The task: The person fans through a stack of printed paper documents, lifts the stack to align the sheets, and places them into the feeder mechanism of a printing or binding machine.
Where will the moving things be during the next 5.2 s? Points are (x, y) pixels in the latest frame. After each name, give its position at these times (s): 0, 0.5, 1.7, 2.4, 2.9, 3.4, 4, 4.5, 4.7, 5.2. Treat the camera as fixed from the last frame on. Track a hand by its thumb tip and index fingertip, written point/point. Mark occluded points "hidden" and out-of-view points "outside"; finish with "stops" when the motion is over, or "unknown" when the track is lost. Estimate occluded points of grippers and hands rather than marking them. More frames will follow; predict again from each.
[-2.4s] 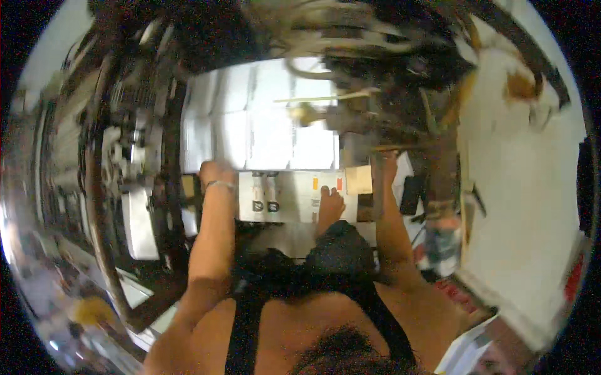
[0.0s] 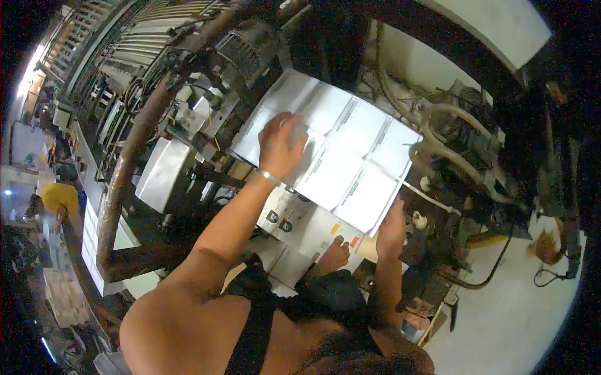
left hand: (303, 137)/(297, 120) (297, 106)/(291, 94) (298, 107)/(291, 95) (316, 135)/(311, 114) (322, 297)/(328, 278) (142, 353)/(143, 343) (105, 300)/(114, 289) (95, 292)/(107, 290) (96, 298)/(101, 285) (103, 276)/(102, 277)
right hand: (392, 207)/(397, 192) (394, 202)/(395, 189) (384, 173)/(397, 151) (390, 190)/(404, 188) (373, 255)/(382, 255) (178, 303)/(182, 297) (141, 277)/(127, 256) (140, 278)/(127, 257) (142, 278)/(129, 257) (103, 260)/(90, 246)

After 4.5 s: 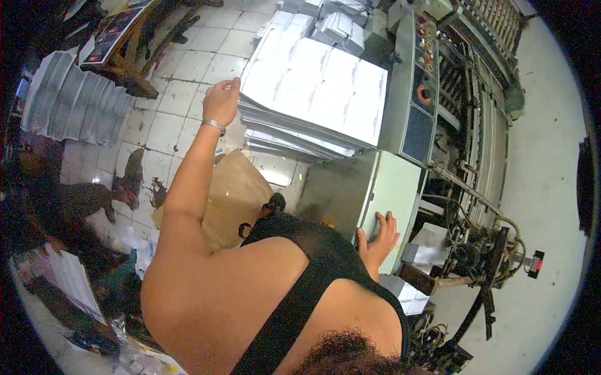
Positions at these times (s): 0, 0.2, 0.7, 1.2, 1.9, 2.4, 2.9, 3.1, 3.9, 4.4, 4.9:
stack of printed paper sheets: (316, 86) (318, 85) (322, 87) (319, 98) (404, 57) (429, 152) (370, 202) stops
left hand: (234, 77)/(231, 87) (221, 79)/(241, 81) (272, 97)/(260, 86) (287, 103)/(268, 76) (275, 110)/(257, 84) (298, 121)/(301, 95) (332, 144)/(336, 143) (352, 132)/(336, 140) (370, 140)/(349, 145) (360, 139)/(348, 145) (354, 147)/(345, 150)
right hand: (360, 230)/(380, 216) (359, 231)/(380, 217) (374, 184)/(390, 164) (283, 64)/(273, 64) (482, 14)/outside (547, 228)/(549, 221) (425, 246)/(430, 250) (425, 244)/(429, 253) (437, 244)/(426, 255) (430, 257)/(423, 260) (428, 260)/(422, 262)

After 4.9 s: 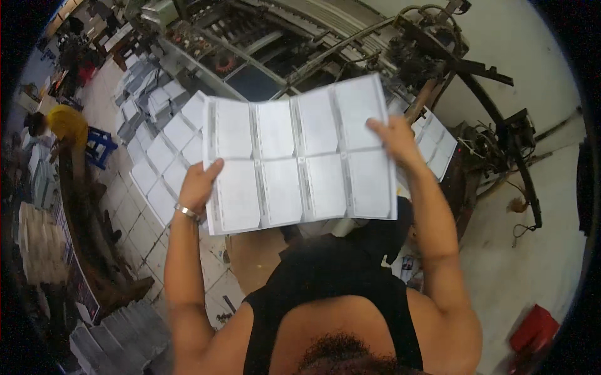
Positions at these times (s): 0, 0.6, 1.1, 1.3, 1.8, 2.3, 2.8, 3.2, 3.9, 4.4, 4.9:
stack of printed paper sheets: (299, 157) (295, 163) (301, 152) (310, 139) (331, 131) (341, 119) (341, 125) (337, 122) (332, 130) (336, 132) (332, 141)
left hand: (221, 163)/(226, 169) (208, 169)/(212, 174) (222, 158)/(226, 157) (206, 163)/(212, 157) (222, 145)/(219, 134) (223, 121)/(223, 98) (238, 115)/(233, 96) (246, 115)/(238, 103) (248, 134)/(238, 109) (239, 124)/(233, 111) (231, 133)/(221, 110)
right hand: (370, 126)/(374, 131) (373, 130)/(370, 130) (374, 136)/(374, 136) (417, 132)/(411, 129) (422, 181)/(430, 166) (422, 161)/(429, 141) (426, 164)/(433, 144) (417, 163)/(430, 150) (412, 170)/(427, 151) (407, 172)/(419, 157) (407, 179)/(421, 166)

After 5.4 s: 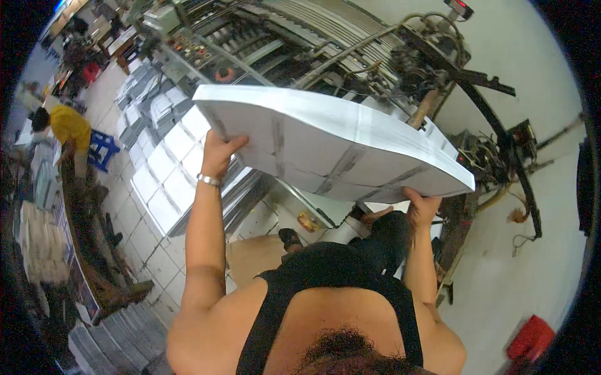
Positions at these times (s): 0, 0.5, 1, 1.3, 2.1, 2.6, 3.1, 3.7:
stack of printed paper sheets: (336, 150) (338, 135) (324, 147) (329, 152) (332, 157) (330, 154) (329, 152) (332, 148)
left hand: (247, 137)/(241, 121) (259, 136)/(256, 118) (231, 154)/(221, 137) (234, 148)/(218, 124) (242, 145)/(240, 135) (225, 144)/(232, 131) (218, 141)/(236, 134) (215, 140)/(230, 134)
right hand: (406, 189)/(423, 174) (423, 166)/(428, 162) (421, 187)/(427, 179) (423, 195)/(432, 182) (406, 197)/(420, 186) (418, 199)/(429, 187) (417, 198)/(430, 186) (413, 201)/(421, 182)

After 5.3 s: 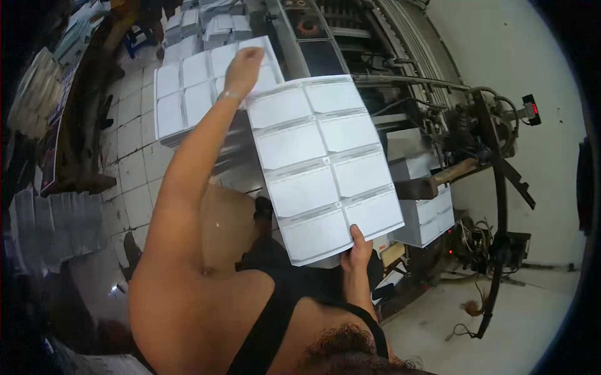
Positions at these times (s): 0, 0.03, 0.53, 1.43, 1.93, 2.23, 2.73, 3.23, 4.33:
stack of printed paper sheets: (325, 163) (324, 163) (325, 164) (319, 163) (423, 201) (451, 295) (398, 322) (427, 290) (419, 289)
left hand: (265, 54)/(258, 58) (250, 58)/(245, 60) (247, 97)/(255, 106) (241, 88)/(255, 90) (337, 78)/(347, 62) (469, 188)/(474, 192) (417, 254)/(412, 260) (432, 228)/(431, 233) (409, 228)/(411, 231)
right hand: (354, 227)/(359, 216) (354, 228)/(359, 217) (356, 228)/(359, 217) (357, 220)/(357, 210) (428, 282)/(431, 267) (411, 372)/(421, 361) (379, 374)/(384, 364) (418, 337)/(422, 331) (399, 330)/(402, 326)

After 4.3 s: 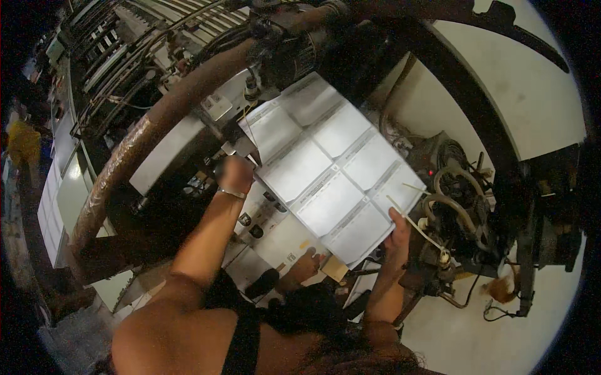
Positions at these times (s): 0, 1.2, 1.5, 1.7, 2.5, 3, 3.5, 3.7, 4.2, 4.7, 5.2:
stack of printed paper sheets: (334, 167) (323, 175) (324, 174) (324, 173) (323, 174) stops
left hand: (231, 148)/(239, 148) (226, 151)/(229, 150) (231, 149)/(235, 151) (220, 165)/(225, 162) (221, 170)/(234, 162) (212, 173)/(224, 162) (213, 170)/(222, 164) (214, 164)/(224, 158) (215, 162)/(225, 159) (206, 162)/(223, 159) (211, 168)/(228, 162)
right hand: (391, 214)/(391, 207) (386, 218)/(382, 219) (386, 216)/(380, 216) (384, 213)/(379, 213) (382, 213)/(377, 215) (396, 213)/(384, 206) (393, 217)/(381, 211) (386, 217)/(378, 216) (384, 218)/(391, 213) (380, 214)/(386, 209) (383, 216)/(383, 209)

